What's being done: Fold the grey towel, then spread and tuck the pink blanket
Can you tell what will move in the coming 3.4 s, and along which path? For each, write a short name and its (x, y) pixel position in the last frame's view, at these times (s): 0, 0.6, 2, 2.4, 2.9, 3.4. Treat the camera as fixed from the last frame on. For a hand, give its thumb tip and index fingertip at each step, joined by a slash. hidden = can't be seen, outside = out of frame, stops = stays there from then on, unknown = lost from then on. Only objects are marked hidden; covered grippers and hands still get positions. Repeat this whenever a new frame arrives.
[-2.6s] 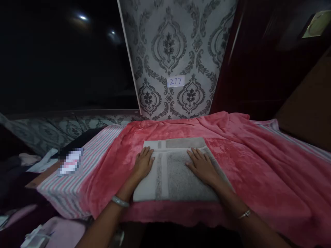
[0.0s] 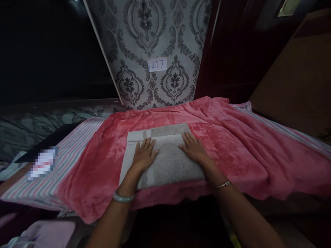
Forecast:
left hand: (157, 150)/(154, 141) (144, 157)/(141, 147) (144, 158)/(140, 148) (138, 162)/(134, 153) (154, 150)/(152, 140) (138, 146)/(136, 138)
right hand: (180, 145)/(182, 136) (165, 162)/(166, 148) (175, 138)/(176, 130) stops

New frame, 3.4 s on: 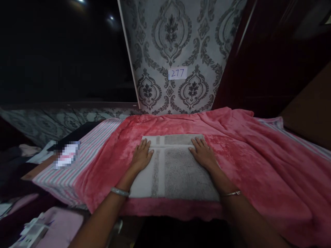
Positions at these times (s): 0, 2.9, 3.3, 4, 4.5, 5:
grey towel: (174, 165) (176, 172) stops
left hand: (151, 151)/(150, 142) (131, 178)/(135, 177) (141, 157)/(146, 148) (168, 145)/(168, 139) (168, 142)/(169, 138) (150, 133)/(159, 132)

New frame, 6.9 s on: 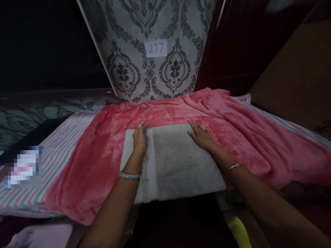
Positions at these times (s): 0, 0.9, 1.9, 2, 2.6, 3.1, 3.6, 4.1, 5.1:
left hand: (138, 123)/(145, 121) (140, 122)/(145, 121) (147, 159)/(147, 148) (147, 159)/(147, 148) (146, 159)/(146, 148) (145, 160)/(143, 148) (154, 196)/(154, 172) (139, 160)/(142, 148) (140, 148)/(146, 145)
right hand: (189, 131)/(191, 123) (192, 159)/(194, 145) (156, 191)/(155, 168) (171, 185)/(171, 164) (196, 166)/(193, 151) (145, 149)/(142, 139) (146, 145)/(143, 135) (149, 139)/(146, 130) (150, 136)/(147, 129)

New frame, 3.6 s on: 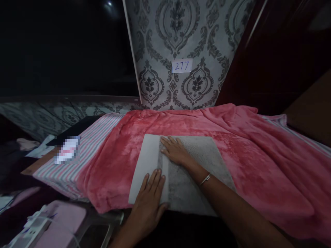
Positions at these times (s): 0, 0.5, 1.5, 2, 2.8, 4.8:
left hand: (163, 202)/(167, 177) (154, 162)/(158, 152) (156, 152)/(162, 150) (155, 186)/(161, 179) (176, 191)/(175, 170) (146, 156)/(141, 159)
right hand: (161, 150)/(160, 140) (166, 145)/(164, 136) (167, 142)/(164, 135) (166, 143)/(163, 137) (164, 147)/(163, 138) unknown

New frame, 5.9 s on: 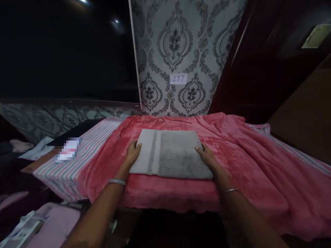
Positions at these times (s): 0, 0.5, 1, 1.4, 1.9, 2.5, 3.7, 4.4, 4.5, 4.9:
left hand: (143, 145)/(140, 142) (141, 146)/(140, 143) (137, 146)/(137, 145) (139, 146)/(137, 146) (135, 162)/(133, 165) (134, 165)/(133, 161) (134, 163)/(133, 168) (135, 163)/(132, 168) (135, 162)/(132, 168) (139, 151)/(134, 157)
right hand: (195, 148)/(195, 144) (200, 157)/(198, 152) (203, 160)/(202, 156) (203, 168)/(202, 168) (204, 175)/(201, 171) (205, 173)/(201, 172) (206, 172)/(204, 176) (208, 168)/(201, 168) (210, 165)/(202, 165) (206, 150)/(203, 157)

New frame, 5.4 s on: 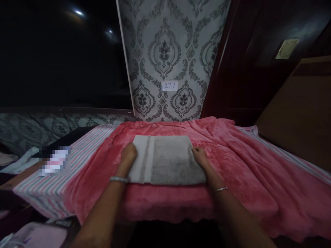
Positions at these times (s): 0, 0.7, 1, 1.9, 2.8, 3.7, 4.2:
grey towel: (163, 159) (163, 160) (162, 159) (165, 162) (165, 165) (164, 166) (163, 162)
right hand: (191, 147)/(193, 152) (193, 148)/(194, 154) (191, 149)/(194, 155) (187, 138)/(189, 143) (188, 139)/(186, 142) (190, 139)/(188, 139) (166, 141)/(166, 132)

